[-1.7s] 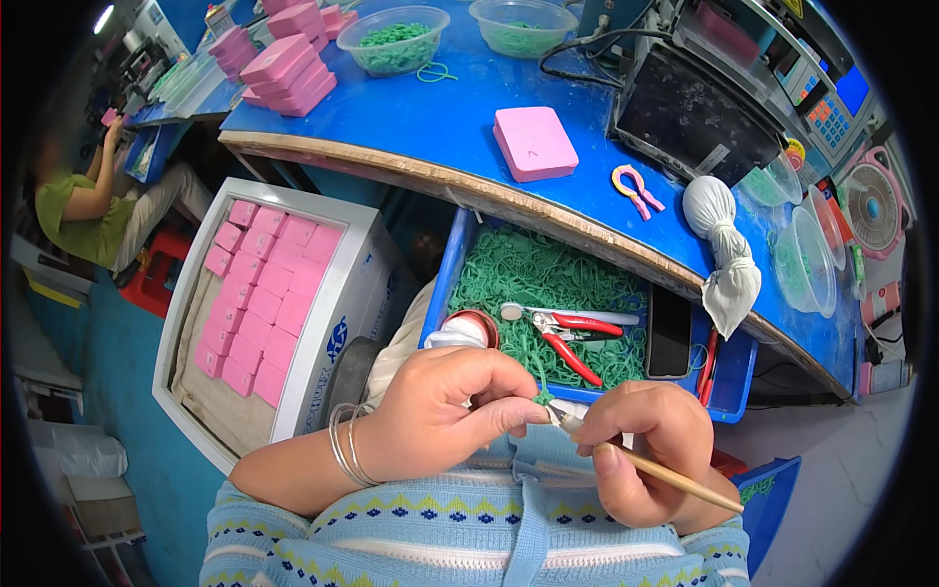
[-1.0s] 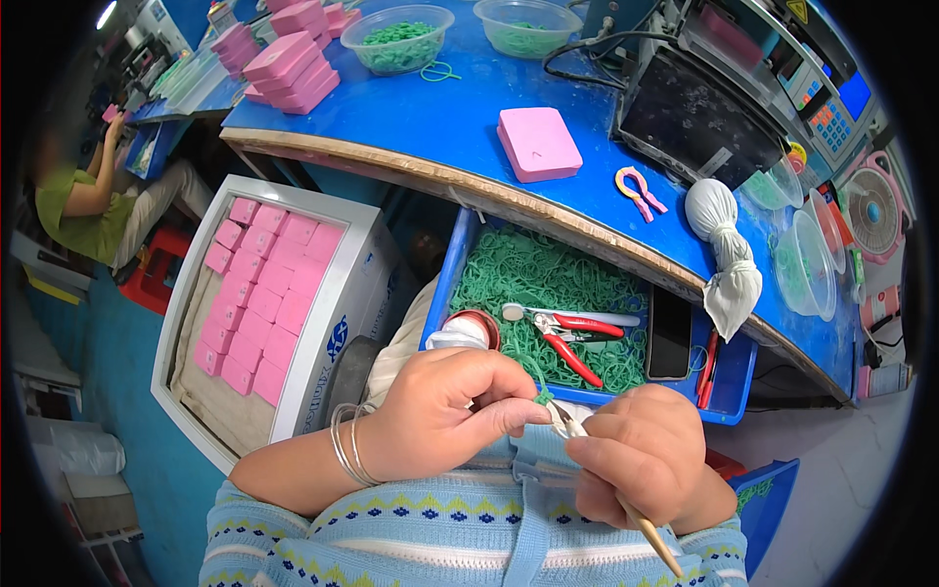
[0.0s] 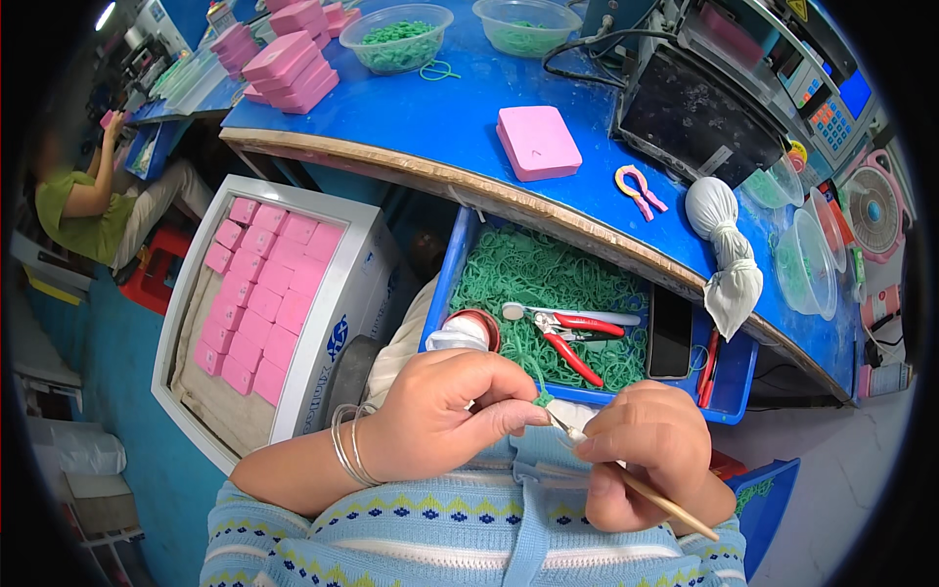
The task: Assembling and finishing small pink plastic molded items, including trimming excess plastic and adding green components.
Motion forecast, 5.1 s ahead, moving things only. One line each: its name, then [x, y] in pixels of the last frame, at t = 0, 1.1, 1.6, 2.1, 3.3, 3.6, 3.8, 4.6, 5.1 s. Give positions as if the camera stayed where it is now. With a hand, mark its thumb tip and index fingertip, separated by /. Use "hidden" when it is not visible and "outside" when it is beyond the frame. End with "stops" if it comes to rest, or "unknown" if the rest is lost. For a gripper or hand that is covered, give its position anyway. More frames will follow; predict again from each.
wooden-handled craft knife: [634, 481] [640, 478] [639, 482] [640, 484] [786, 270] [766, 266] stops
green plastic ring: [541, 396] [543, 396] [544, 394] [544, 392] [516, 374] [532, 366] [539, 374] [539, 348] [455, 72]
right hand: [582, 468]/[582, 447] [579, 455]/[580, 435] [581, 458]/[580, 438] [575, 466]/[582, 438] [784, 295]/[784, 273] [770, 302]/[773, 293] [652, 374]/[663, 353] [587, 351]/[574, 371] [650, 226]/[673, 202]

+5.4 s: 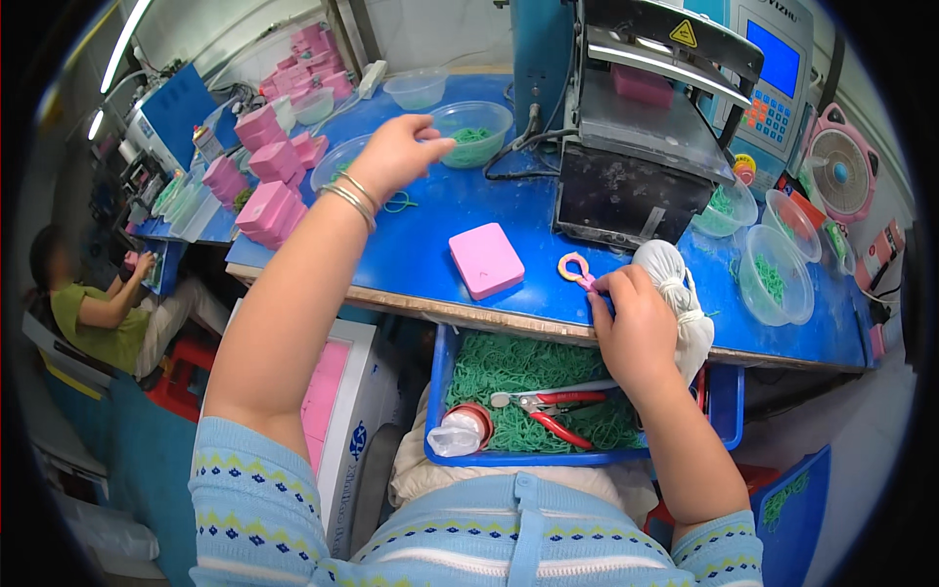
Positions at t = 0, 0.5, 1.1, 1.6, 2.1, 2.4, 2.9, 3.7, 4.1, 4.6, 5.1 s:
large pink rubber mold: [486, 260] [553, 331] [549, 411] [474, 367] [485, 396] [495, 389] [498, 412] [490, 428] [495, 428] [536, 431] [548, 445]
pink and yellow mold insert: [580, 273] [580, 272] [580, 272] [580, 272] [580, 272] [580, 272] [580, 272] [499, 398] [505, 405] hidden hidden
white cloth powder pouch: [678, 298] [678, 298] [678, 298] [678, 298] [579, 369] [589, 398] [672, 278] [689, 298] stops
left hand: [455, 140]/[442, 134] [534, 367]/[560, 291] [573, 464]/[580, 379] [446, 316]/[494, 334] [461, 320]/[514, 355] [477, 324]/[534, 335] [489, 356]/[526, 386] [482, 352]/[537, 372] [490, 356]/[536, 385] [531, 432]/[565, 396] [542, 456]/[542, 431]
right hand: [597, 298]/[605, 289] [531, 402]/[569, 324] [537, 462]/[560, 376] [561, 435]/[570, 401] [614, 401]/[608, 376] [574, 433]/[573, 416] [676, 295]/[677, 265] [544, 432]/[537, 409] [540, 426]/[534, 405] [545, 422]/[566, 397] [563, 429]/[570, 420]

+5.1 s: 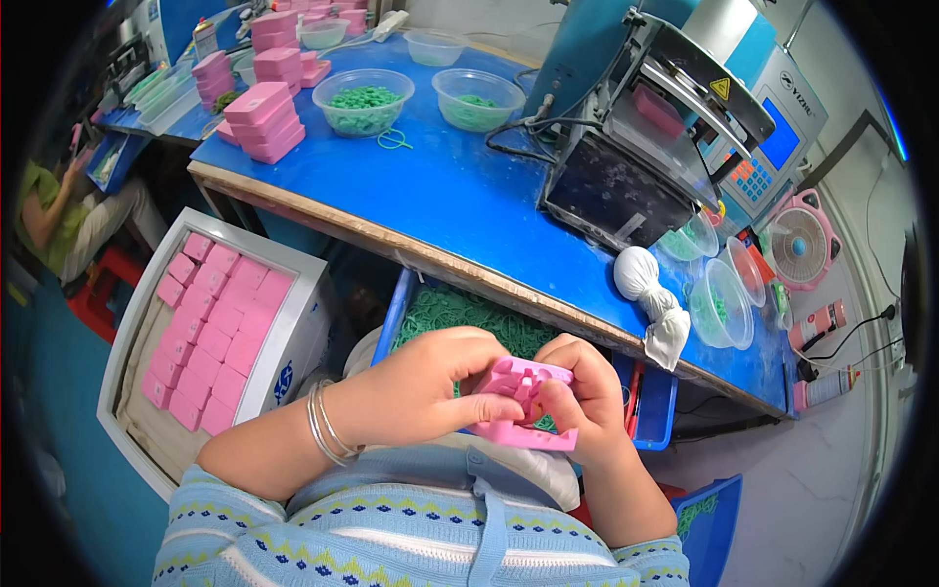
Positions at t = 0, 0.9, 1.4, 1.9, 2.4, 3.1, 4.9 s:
left hand: [508, 418]/[509, 392] [505, 391]/[507, 363] [496, 392]/[494, 372] [509, 392]/[507, 374] [504, 413]/[521, 380] [512, 409]/[542, 360] [509, 410]/[527, 350]
right hand: [529, 393]/[535, 386] [522, 389]/[536, 367] [506, 401]/[519, 372] [516, 394]/[530, 375] [535, 412]/[539, 394] [522, 401]/[524, 380] [552, 388]/[551, 363]

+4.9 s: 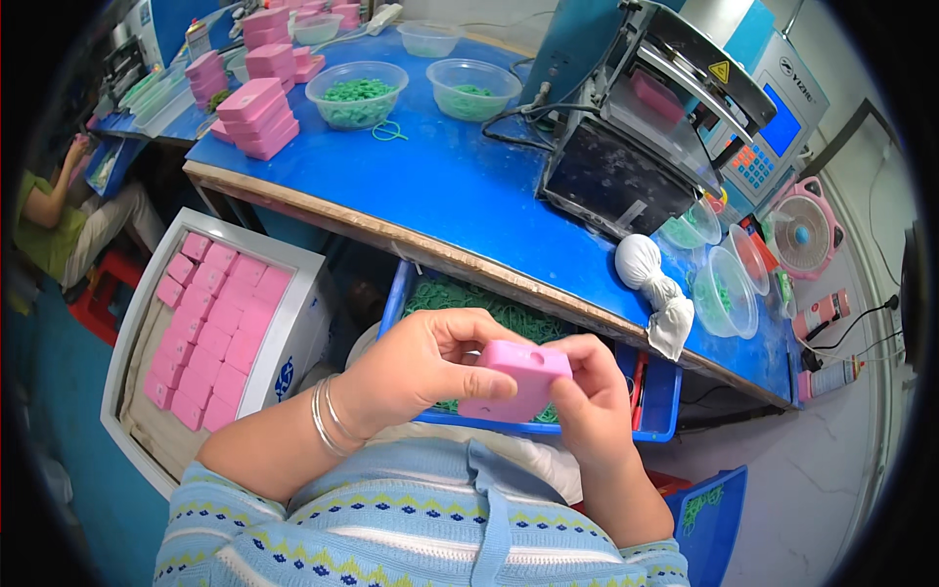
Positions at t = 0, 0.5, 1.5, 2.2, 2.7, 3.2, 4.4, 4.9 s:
large pink rubber mold: [515, 380] [455, 312] [519, 212] [561, 362] [691, 162] [664, 106] hidden hidden
clear plastic plate: [650, 129] [650, 129] [513, 344] [550, 359] [666, 238] [650, 136] hidden hidden
square pink rubber mold: [657, 97] [657, 97] [657, 97] [657, 97] [503, 211] [420, 224] [215, 454] [218, 456]
left hand: [512, 400]/[529, 339] [486, 395]/[477, 254] [524, 267]/[534, 187] [531, 407]/[572, 388] [505, 242]/[491, 187] [407, 260]/[383, 218] [220, 444]/[209, 451] [245, 300]/[238, 286]
right hand: [555, 378]/[553, 352] [708, 175]/[664, 173] [567, 398]/[518, 350] [526, 437]/[505, 397] [722, 313]/[670, 266] [709, 186]/[680, 172] [725, 188]/[705, 183] [708, 199]/[685, 195]

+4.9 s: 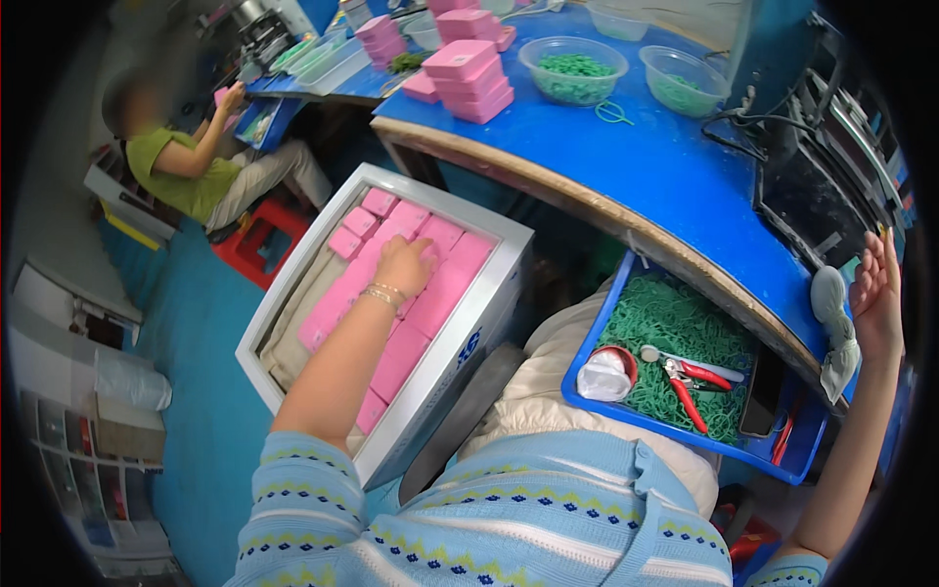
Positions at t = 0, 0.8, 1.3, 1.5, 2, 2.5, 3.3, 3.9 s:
small pink rubber mold: [439, 235] [458, 226] [691, 374] [702, 373] [717, 368] [719, 385] [724, 357] [673, 341]
left hand: [432, 262]/[425, 247] [474, 236]/[458, 216] [661, 430]/[704, 344] [662, 435]/[704, 323] [703, 421]/[726, 325] [696, 433]/[740, 329] [709, 401]/[726, 307] [662, 250]/[709, 292]
right hand: [882, 243]/[866, 233] [735, 373]/[735, 374] [683, 371]/[690, 386] [719, 364]/[688, 373] [753, 362]/[710, 345] [732, 378]/[706, 386] [764, 356]/[718, 336] [665, 406]/[651, 393]

